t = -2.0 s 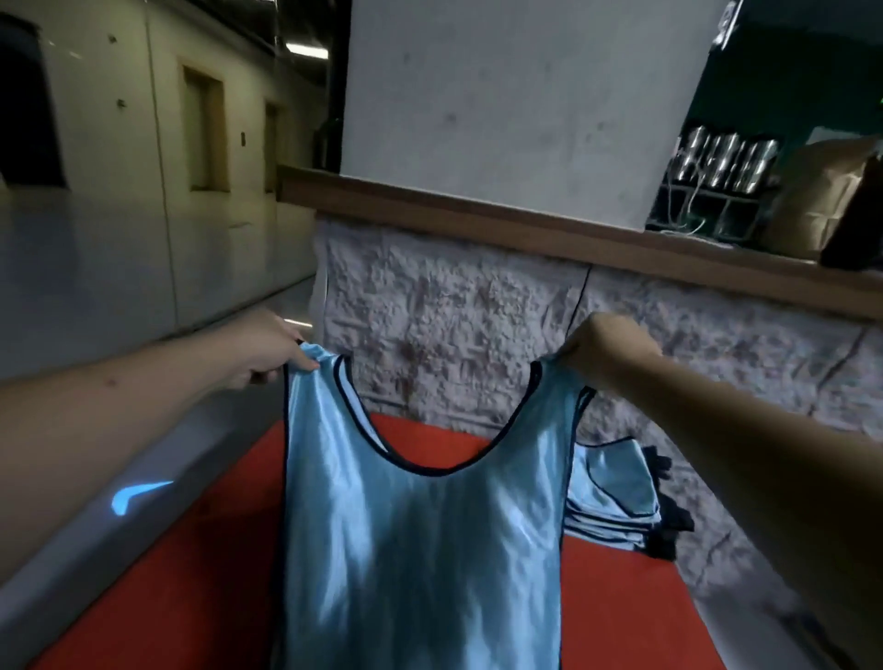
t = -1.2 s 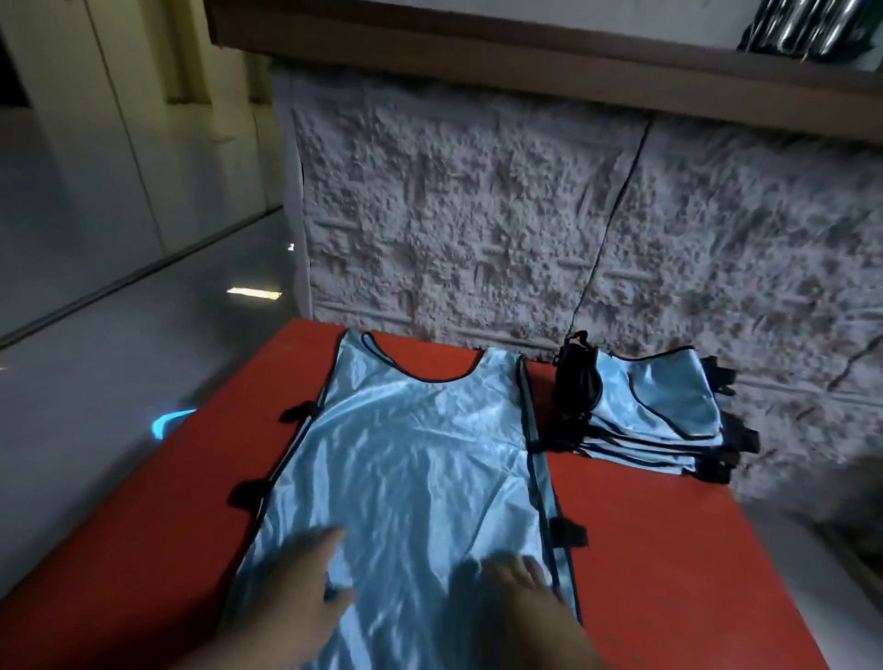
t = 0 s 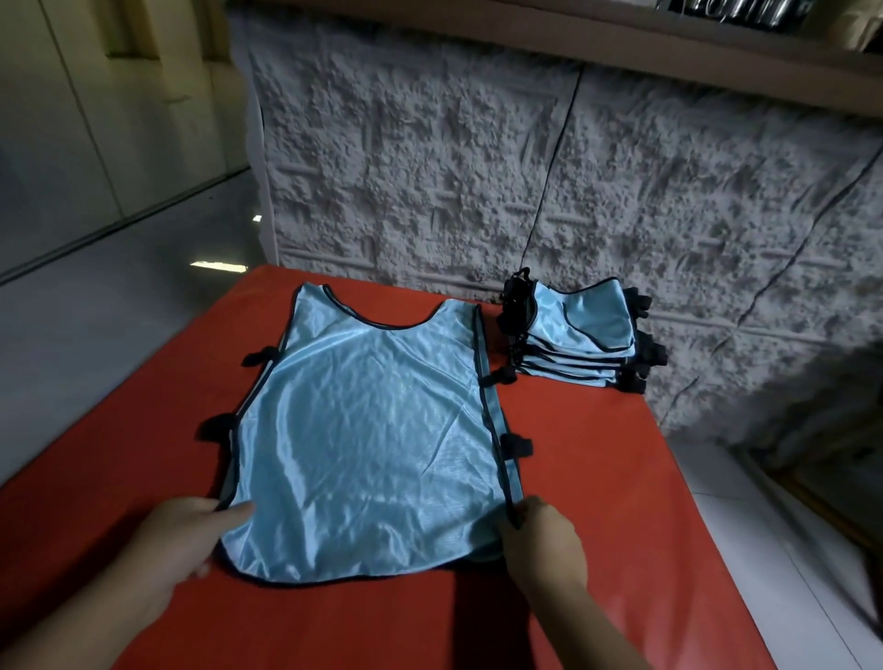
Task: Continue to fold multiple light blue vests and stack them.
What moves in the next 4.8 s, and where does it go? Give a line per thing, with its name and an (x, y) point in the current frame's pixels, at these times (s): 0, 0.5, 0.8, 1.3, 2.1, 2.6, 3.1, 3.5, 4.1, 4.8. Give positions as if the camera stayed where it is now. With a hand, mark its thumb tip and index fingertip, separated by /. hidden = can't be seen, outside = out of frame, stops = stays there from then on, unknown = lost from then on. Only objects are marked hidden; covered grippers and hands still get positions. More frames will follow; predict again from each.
light blue vest with black trim: (373, 439) (377, 427) (372, 432) (372, 424) (373, 460) (371, 473) (367, 456) (356, 473) (341, 513) (377, 543)
left hand: (252, 512)/(244, 536) (231, 488)/(216, 529) (221, 476)/(212, 531) (218, 507)/(199, 538) (209, 591)/(179, 581) (198, 594)/(160, 598) (184, 536)/(172, 509) (111, 591)/(169, 508) (62, 558)/(46, 571) (200, 446)/(212, 443)
right hand: (499, 511)/(512, 518) (539, 503)/(534, 530) (503, 497)/(509, 511) (522, 519)/(534, 536) (533, 611)/(543, 605) (553, 604)/(545, 601) (546, 559)/(555, 547) (577, 614)/(542, 547) (621, 584)/(611, 584) (543, 467)/(539, 480)

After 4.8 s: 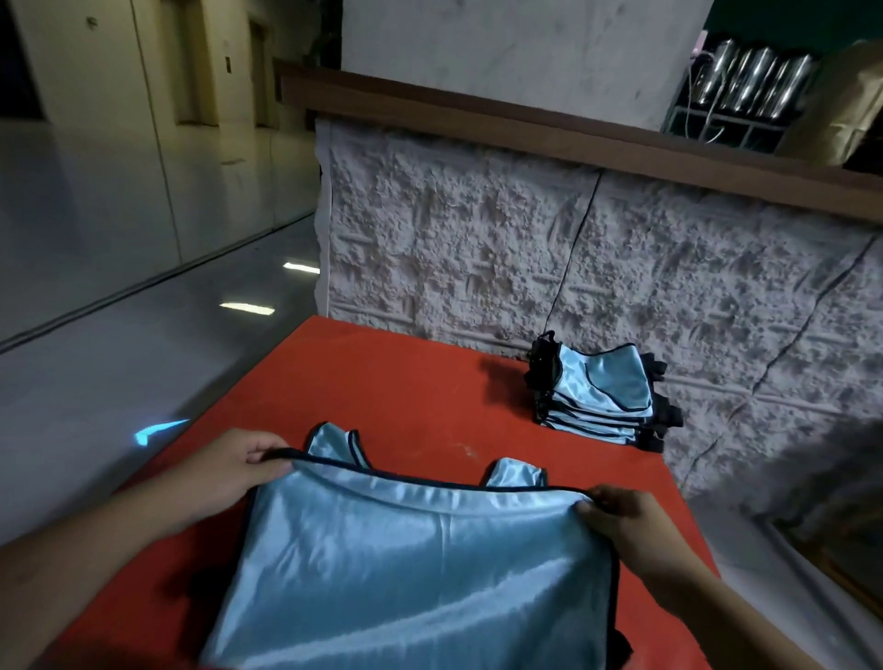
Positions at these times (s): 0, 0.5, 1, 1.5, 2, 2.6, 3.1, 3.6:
light blue vest with black trim: (428, 569) (420, 536) (426, 524) stops
left hand: (286, 471)/(296, 470) (340, 427)/(349, 431) (346, 415)/(346, 425) (407, 450)/(413, 439) (369, 447)/(361, 418) (381, 458)/(382, 426) (387, 488)/(361, 447) (368, 526)/(371, 477)
right hand: (574, 510)/(570, 521) (531, 465)/(528, 475) (527, 446)/(529, 454) (434, 470)/(435, 438) (496, 463)/(511, 441) (485, 473)/(496, 445) (473, 503)/(502, 476) (507, 575)/(517, 517)

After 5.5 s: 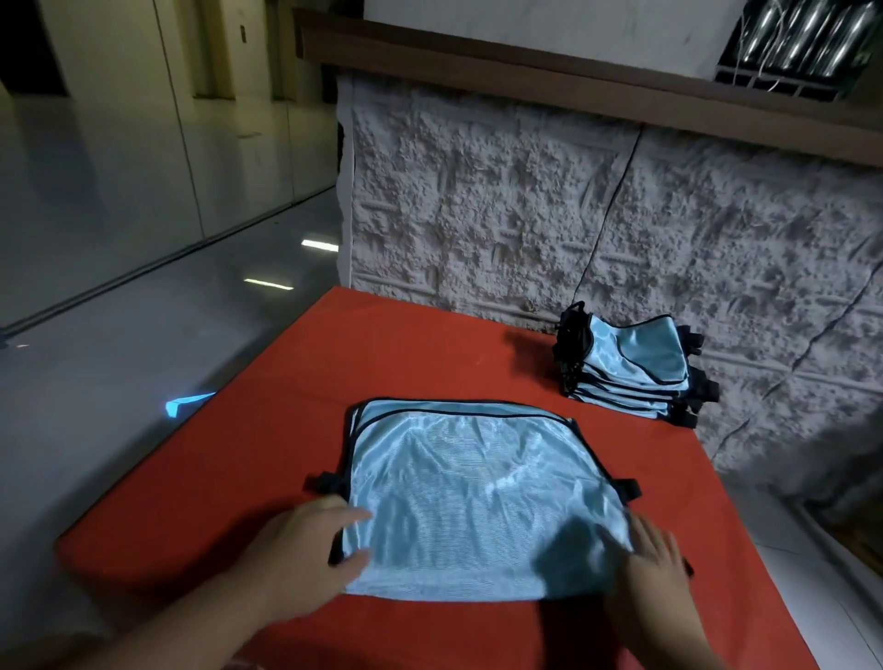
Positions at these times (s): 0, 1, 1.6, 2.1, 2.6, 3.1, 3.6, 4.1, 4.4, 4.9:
light blue vest with black trim: (476, 500) (477, 505) (472, 495) (466, 496) (465, 497) (429, 478) (415, 455) (414, 458) (439, 469) (469, 506)
left hand: (371, 549)/(376, 510) (388, 423)/(385, 418) (378, 399)/(378, 401) (432, 425)/(429, 401) (406, 415)/(407, 390) (330, 430)/(341, 426) (309, 464)/(293, 451) (298, 457)/(306, 436) (321, 489)/(319, 479) (310, 570)/(363, 542)
right hand: (627, 593)/(604, 550) (557, 427)/(564, 428) (564, 407)/(560, 410) (467, 433)/(472, 406) (546, 467)/(579, 439) (538, 462)/(558, 442) (480, 473)/(500, 496) (434, 565)/(446, 600) (493, 577)/(510, 579) (622, 638)/(616, 644)

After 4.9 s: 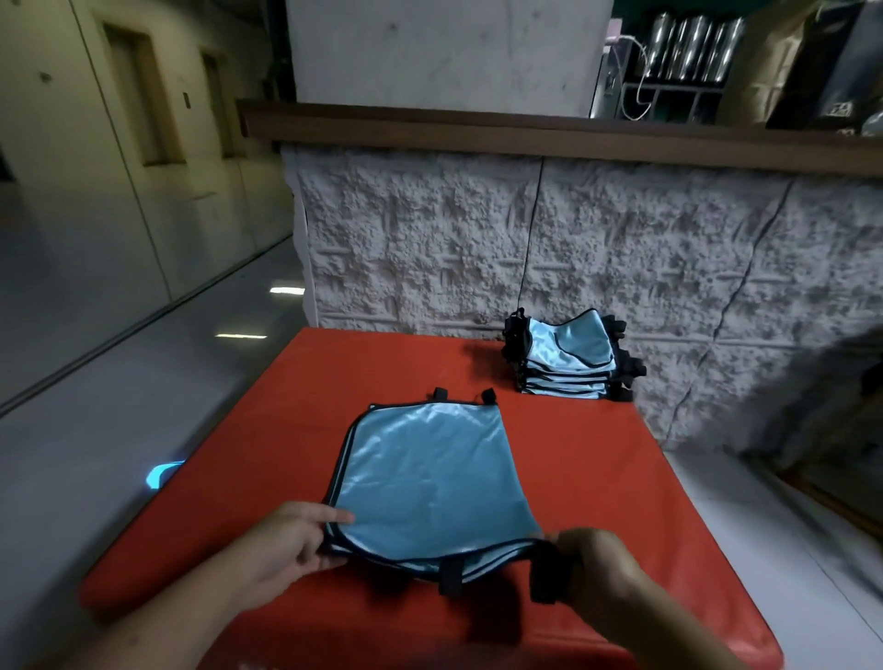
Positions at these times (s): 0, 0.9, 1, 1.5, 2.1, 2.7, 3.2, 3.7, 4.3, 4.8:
light blue vest with black trim: (428, 486) (436, 484) (436, 483) (435, 516) (440, 498) (437, 497) (442, 490) (442, 490) (424, 487) (466, 496)
left hand: (305, 562)/(346, 533) (343, 522)/(341, 528) (341, 525)/(338, 530) (339, 541)/(346, 539) (376, 449)/(378, 448) (376, 436)/(376, 439) (437, 466)/(445, 448) (428, 463)/(435, 433) (393, 460)/(388, 454) (401, 477)/(400, 452)
right hand: (553, 562)/(545, 563) (546, 541)/(543, 550) (543, 538)/(547, 544) (553, 548)/(532, 541) (512, 463)/(511, 459) (506, 442)/(516, 447) (443, 471)/(444, 440) (482, 462)/(498, 436) (440, 510)/(438, 504) (508, 477)/(507, 475)

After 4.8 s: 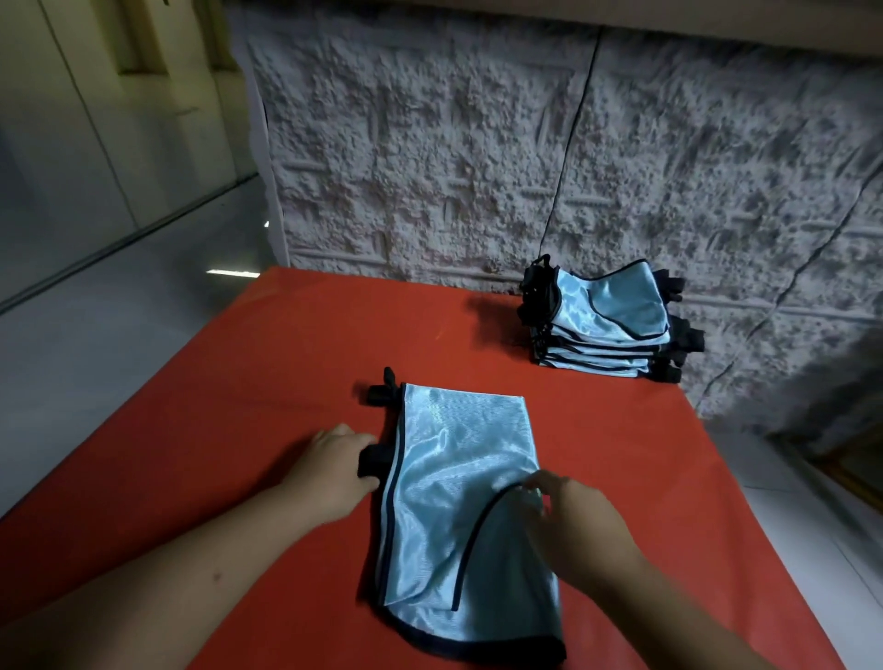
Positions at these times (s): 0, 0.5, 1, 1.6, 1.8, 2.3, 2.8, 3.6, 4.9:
light blue vest with black trim: (462, 511) (459, 510) (461, 510) (460, 512) (460, 512) (460, 512) (461, 487) (462, 522) (460, 501)
left hand: (374, 478)/(377, 441) (342, 464)/(355, 450) (376, 475)/(367, 458) (452, 483)/(462, 448) (430, 492)/(430, 447) outside/(404, 612) (401, 566)/(415, 547) (375, 587)/(430, 576) (422, 440)/(425, 433)
right hand: (524, 498)/(521, 491) (486, 604)/(476, 508) (484, 607)/(478, 510) (488, 517)/(483, 478) (472, 528)/(478, 473) (576, 625)/(508, 592) (563, 584)/(535, 566) (572, 621)/(564, 610) (540, 452)/(556, 448)

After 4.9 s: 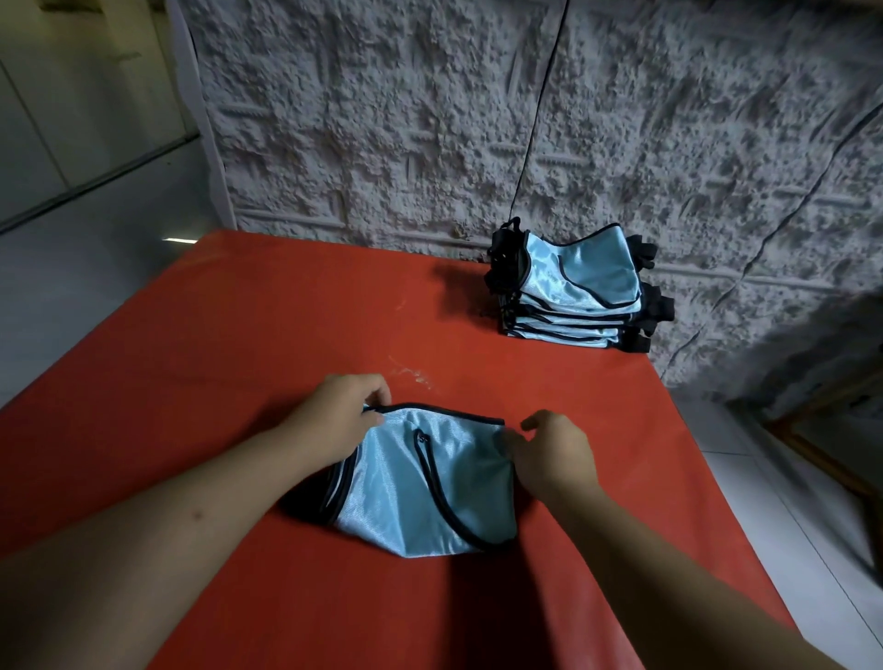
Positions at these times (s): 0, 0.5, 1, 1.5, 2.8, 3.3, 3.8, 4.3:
light blue vest with black trim: (421, 481) (417, 486) (416, 486) (427, 478) (536, 359) (584, 246) (572, 265) (571, 271)
left hand: (379, 418)/(383, 410) (395, 480)/(387, 439) (367, 465)/(322, 473) (382, 460)/(364, 463) (477, 321)/(495, 317) (544, 241)/(547, 219) (553, 252)/(511, 253) (546, 286)/(528, 292)
right hand: (506, 427)/(523, 423) (441, 481)/(466, 433) (482, 487)/(504, 501) (494, 477)/(502, 494) (603, 358)/(600, 360) (642, 237)/(642, 239) (603, 266)/(623, 281) (596, 291)/(598, 309)

